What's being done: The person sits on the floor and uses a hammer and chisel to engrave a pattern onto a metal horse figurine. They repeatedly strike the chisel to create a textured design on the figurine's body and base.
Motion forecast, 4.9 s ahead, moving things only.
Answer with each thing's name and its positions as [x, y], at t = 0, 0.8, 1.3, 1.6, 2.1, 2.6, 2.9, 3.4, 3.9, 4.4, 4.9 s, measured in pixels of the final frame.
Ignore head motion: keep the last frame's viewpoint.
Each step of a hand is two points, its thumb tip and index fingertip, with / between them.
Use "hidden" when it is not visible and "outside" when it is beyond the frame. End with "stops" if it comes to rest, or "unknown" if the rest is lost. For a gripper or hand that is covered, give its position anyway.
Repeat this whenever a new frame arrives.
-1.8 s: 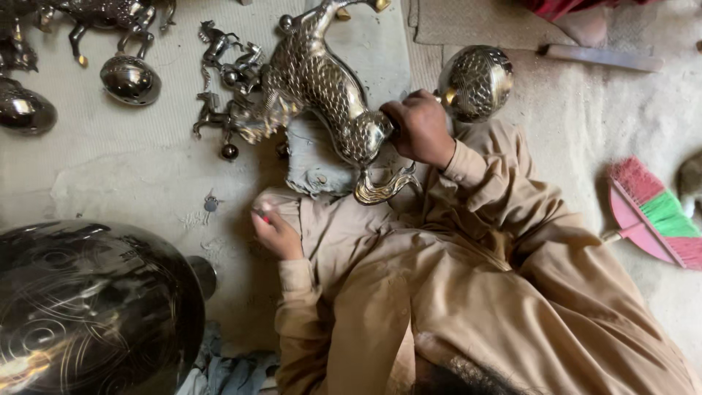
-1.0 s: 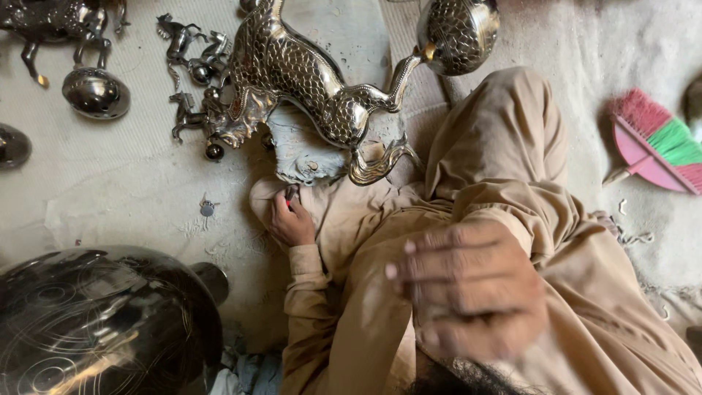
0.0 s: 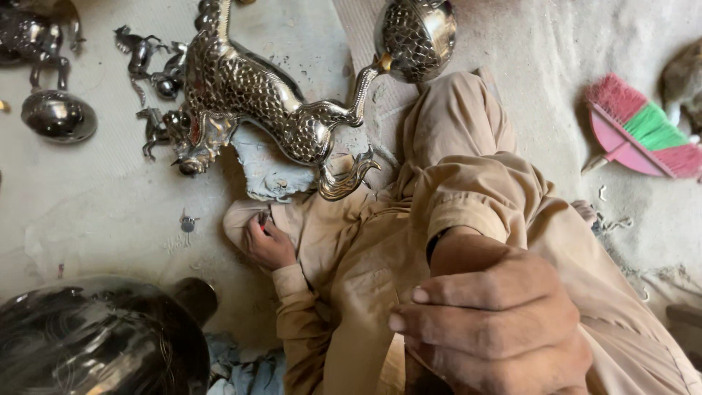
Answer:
small metal chisel with red band: [262, 221] [265, 222] [262, 228] [263, 229] [269, 226] [269, 224] [266, 224] [275, 221] [260, 237] [239, 230] [247, 238]
left hand: [265, 218]/[259, 213] [267, 219]/[261, 215] [265, 220]/[260, 220] [266, 220]/[258, 216] [271, 217]/[265, 214] [271, 217]/[262, 211] [269, 215]/[261, 210] [276, 215]/[268, 210] [259, 222]/[265, 224] [239, 217]/[247, 212] [249, 225]/[252, 225]
right hand: [478, 370]/[442, 354] [418, 329]/[407, 333] [491, 334]/[483, 320] [407, 223]/[395, 228] [504, 125]/[494, 131] [536, 158]/[525, 160] [527, 149]/[516, 163] [508, 177]/[519, 168] [434, 140]/[440, 140] [429, 153]/[441, 159] [409, 153]/[408, 149]

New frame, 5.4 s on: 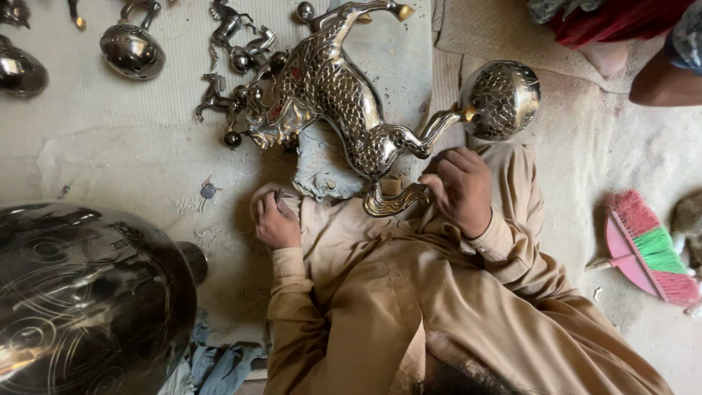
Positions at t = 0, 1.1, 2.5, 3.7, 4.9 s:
large engraved metal horse figurine with ball base: [349, 100] [347, 105] [348, 101] [509, 173] [421, 195]
small metal chisel with red band: [278, 201] [284, 203] [231, 109] [363, 253] [346, 290]
left hand: [280, 198]/[273, 191] [287, 199]/[278, 190] [237, 91]/[244, 73] [405, 259]/[390, 217] [358, 297]/[360, 259]
right hand: [419, 176]/[444, 172] [408, 147]/[402, 136] [400, 226]/[390, 199] [673, 110]/[625, 100] [466, 128]/[447, 117]

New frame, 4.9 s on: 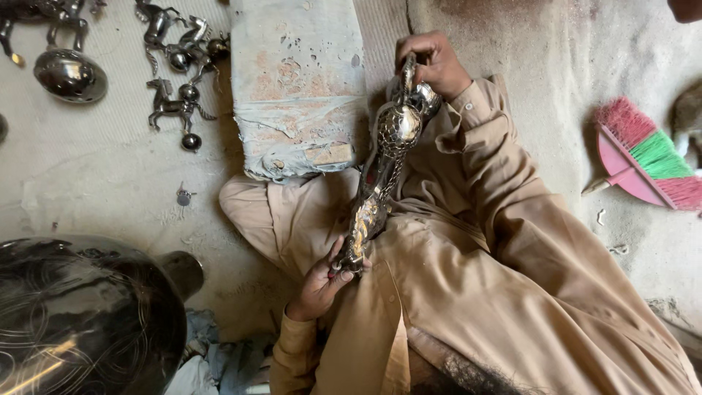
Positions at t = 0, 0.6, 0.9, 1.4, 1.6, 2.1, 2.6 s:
large engraved metal horse figurine with ball base: [387, 159] [386, 160] [386, 160] [386, 160] [383, 165] [387, 162] [303, 118]
small metal chisel with red band: [335, 270] [298, 228] [320, 223] [298, 217] [291, 215] [276, 212] [253, 197]
left hand: [349, 274]/[343, 237] [314, 225]/[312, 212] [320, 226]/[326, 214] [343, 234]/[346, 218] [341, 234]/[344, 220] [282, 208]/[280, 203] [257, 190]/[246, 185]
right hand: [414, 78]/[399, 73] [481, 90]/[490, 73] [520, 116]/[516, 127] [415, 185]/[412, 159] [386, 186]/[400, 161] [386, 190]/[398, 149] [317, 137]/[329, 69]

